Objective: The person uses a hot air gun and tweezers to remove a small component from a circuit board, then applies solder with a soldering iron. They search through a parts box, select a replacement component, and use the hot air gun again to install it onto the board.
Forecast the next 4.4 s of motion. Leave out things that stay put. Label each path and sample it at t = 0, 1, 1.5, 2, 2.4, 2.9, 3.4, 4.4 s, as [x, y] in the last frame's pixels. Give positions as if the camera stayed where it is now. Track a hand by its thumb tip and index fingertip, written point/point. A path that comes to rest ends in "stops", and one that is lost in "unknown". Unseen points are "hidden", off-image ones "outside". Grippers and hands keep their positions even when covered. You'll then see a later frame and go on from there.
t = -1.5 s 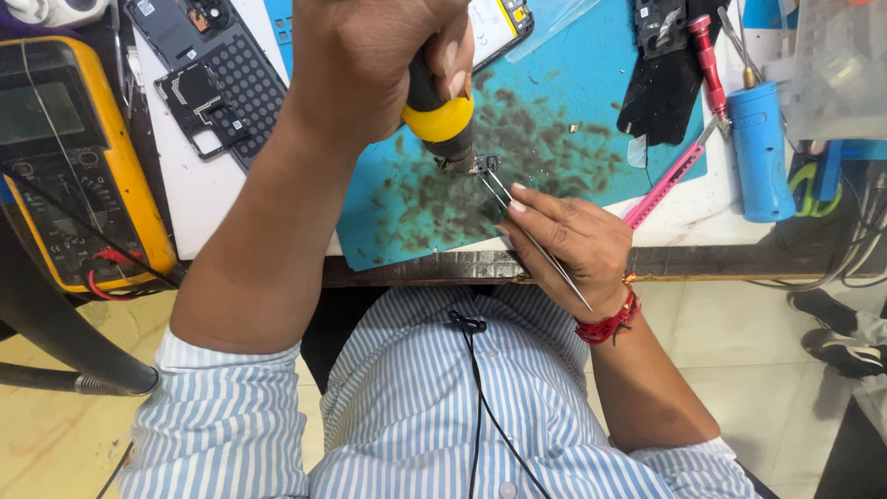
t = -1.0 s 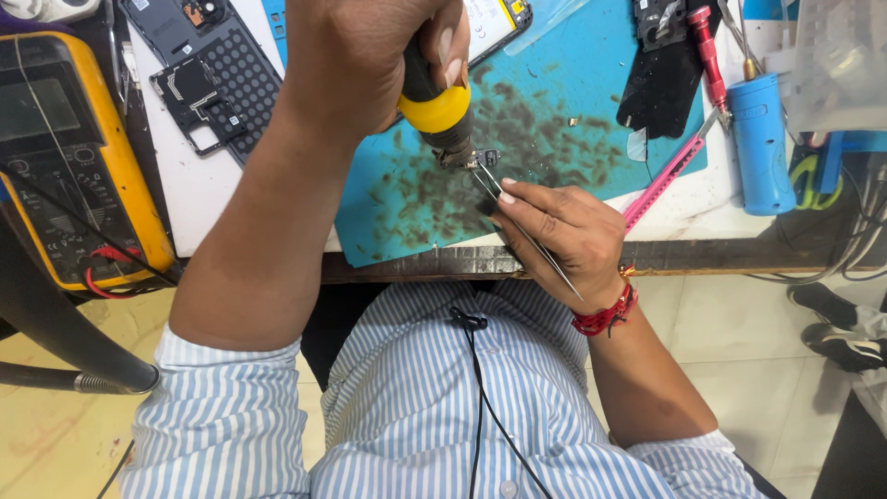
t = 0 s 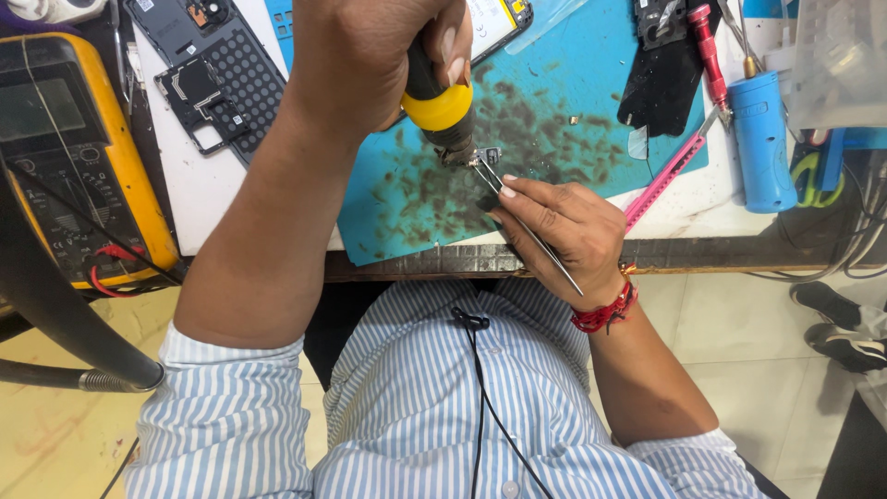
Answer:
black and yellow hot air gun: [435, 97] [445, 103] [445, 102] [442, 99] [442, 98] [443, 99] [432, 90] [156, 367]
metal tweezers: [528, 227] [528, 227] [528, 228] [531, 228] [530, 227] [530, 223] [537, 223] [580, 198]
left hand: outside/[440, 41] outside/[454, 48] outside/[464, 42] outside/[470, 24] outside/[467, 26] outside/[467, 29] outside/[441, 22] outside/[42, 477]
right hand: [498, 216]/[503, 192] [499, 214]/[504, 195] [502, 214]/[507, 194] [503, 214]/[508, 194] [504, 215]/[509, 193] [503, 213]/[510, 190] [503, 210]/[517, 182] [548, 168]/[564, 156]

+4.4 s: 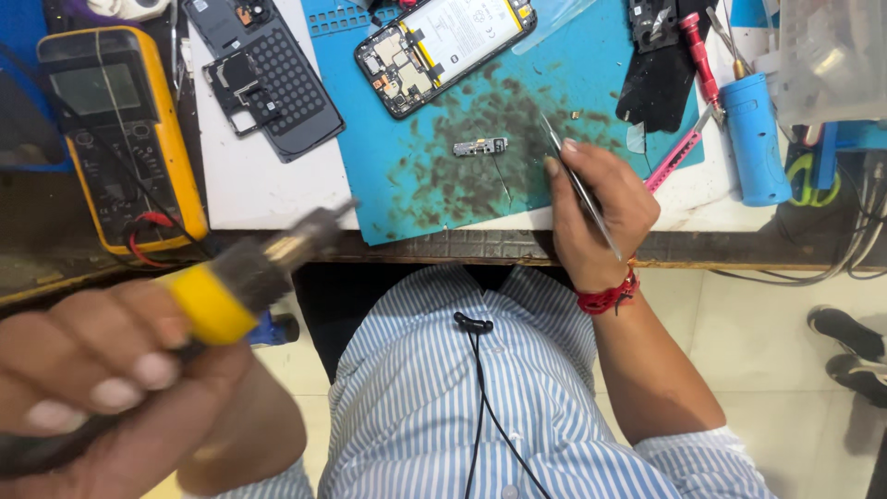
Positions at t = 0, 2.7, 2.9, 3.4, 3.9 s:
metal tweezers: [582, 190] hidden [686, 62] [664, 78] [660, 82]
round tin of flux: hidden [643, 8] [580, 49] stops
left hand: [87, 412]/[90, 395] [455, 180]/[445, 134] [457, 182]/[447, 134] [459, 183]/[449, 139] [460, 183]/[451, 141]
right hand: [554, 163]/[567, 151] [627, 31]/outside [638, 21]/outside [633, 72]/[645, 54] [632, 79]/[643, 61]

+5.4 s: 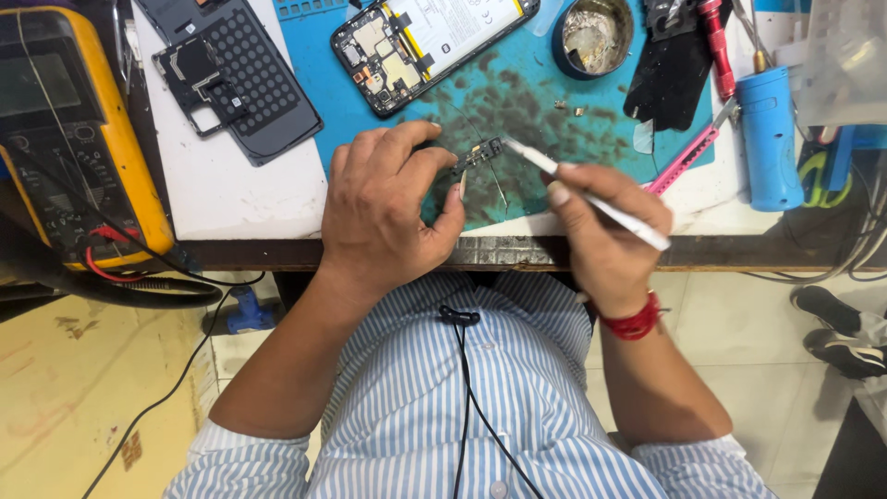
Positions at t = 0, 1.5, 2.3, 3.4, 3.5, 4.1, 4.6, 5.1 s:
metal tweezers: [586, 194] [533, 220] [529, 225] [523, 228] [523, 229] [525, 227] [524, 229] [519, 231]
right hand: [560, 191]/[567, 169] [512, 210]/[517, 191] [509, 210]/[514, 195] [504, 216]/[507, 203] [506, 215]/[506, 203] [507, 213]/[510, 200] [506, 214]/[509, 201] [505, 222]/[504, 206]

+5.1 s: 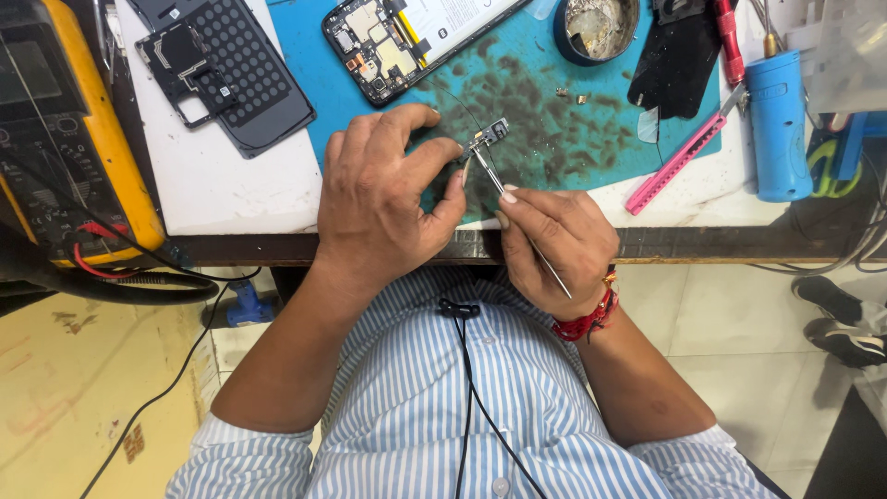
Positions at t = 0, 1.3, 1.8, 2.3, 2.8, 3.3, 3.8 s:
metal tweezers: [521, 222] [657, 74] stops
small circuit board: [484, 140] [484, 146] [484, 146] [484, 146] [472, 133] [466, 121] [465, 124]
grey soldering iron: hidden hidden hidden [713, 137] [558, 232] [547, 231] [548, 230]
right hand: [506, 211]/[506, 196] [751, 173]/[754, 168] [525, 257]/[546, 244] [701, 111]/[723, 50] [539, 219]/[559, 200] [516, 215]/[535, 201] [515, 215]/[535, 201]

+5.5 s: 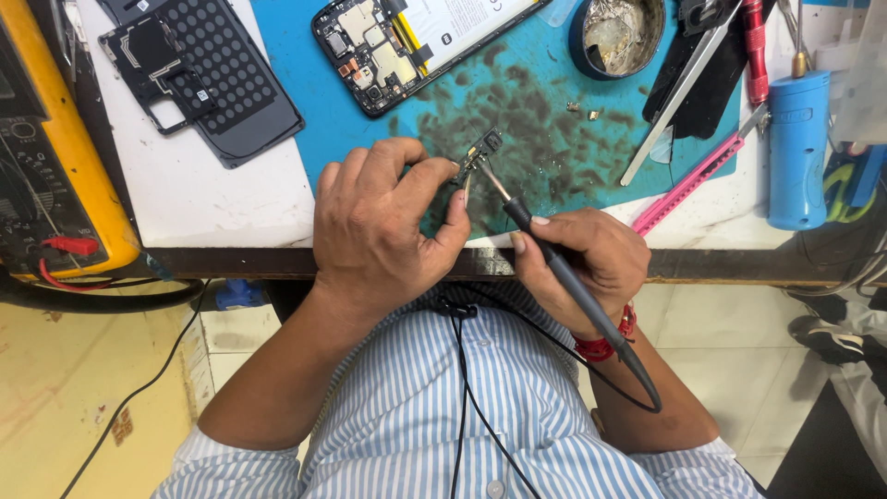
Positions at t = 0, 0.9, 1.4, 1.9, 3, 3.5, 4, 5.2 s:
metal tweezers: [676, 97] [676, 97] [676, 97] [676, 97] [676, 97] [676, 97] [676, 97] [743, 128]
grey soldering iron: [554, 258] [551, 255] [548, 254] [549, 254] [720, 172] [727, 185] [682, 181] [835, 226]
opened phone with white battery: [425, 35] [425, 35] [425, 35] [425, 35] [425, 35] [425, 35] [425, 35] [426, 13]
left hand: [457, 197]/[444, 171] [459, 198]/[445, 169] [458, 197]/[446, 168] [458, 196]/[447, 168] [451, 195]/[450, 155] [454, 191]/[450, 153] [453, 186]/[463, 140] [480, 195]/[424, 93]
right hand: [517, 235]/[538, 223] [517, 233]/[537, 221] [518, 230]/[537, 219] [518, 231]/[537, 220] [698, 115]/[715, 108] [712, 144]/[721, 120] [640, 147]/[687, 132] [770, 179]/[859, 179]

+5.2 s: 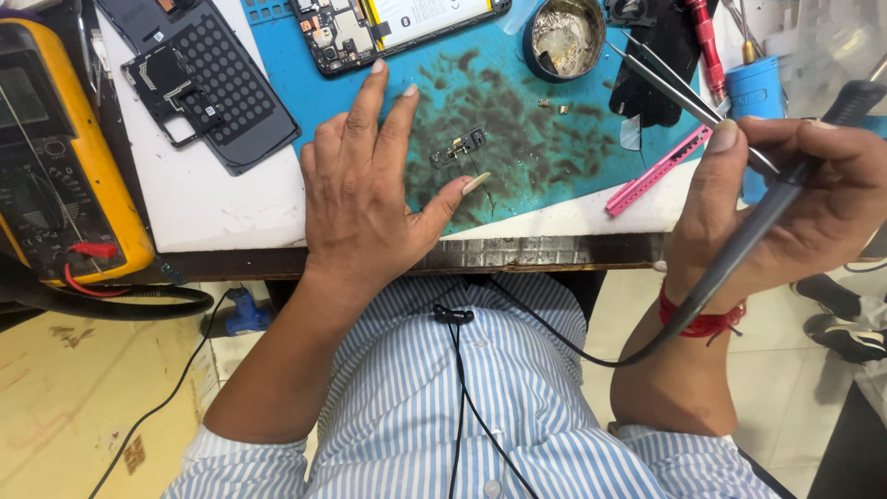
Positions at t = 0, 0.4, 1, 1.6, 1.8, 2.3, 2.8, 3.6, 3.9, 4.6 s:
metal tweezers: [693, 103] [683, 92] [692, 52] [692, 60] [683, 57] [729, 57] [669, 114] [655, 66] [653, 56] [653, 56]
grey soldering iron: [790, 187] [788, 140] [700, 109] [690, 107] [685, 106] [731, 106] [677, 145] [737, 94] [530, 231] [553, 232]
left hand: [464, 188]/[405, 95] [464, 189]/[409, 103] [463, 190]/[410, 106] [463, 188]/[412, 105] [465, 188]/[414, 105] [463, 188]/[420, 107] [480, 163]/[489, 130] [430, 200]/[429, 191] [445, 217]/[444, 202] [462, 237]/[471, 220]
right hand: [728, 151]/[804, 140] [719, 135]/[792, 89] [655, 50]/[704, 29] [653, 49]/[689, 38] [650, 46]/[681, 37] [706, 47]/[734, 36] [629, 111]/[660, 104] [650, 96]/[773, 29] [484, 216]/[502, 193] [509, 220]/[532, 206]

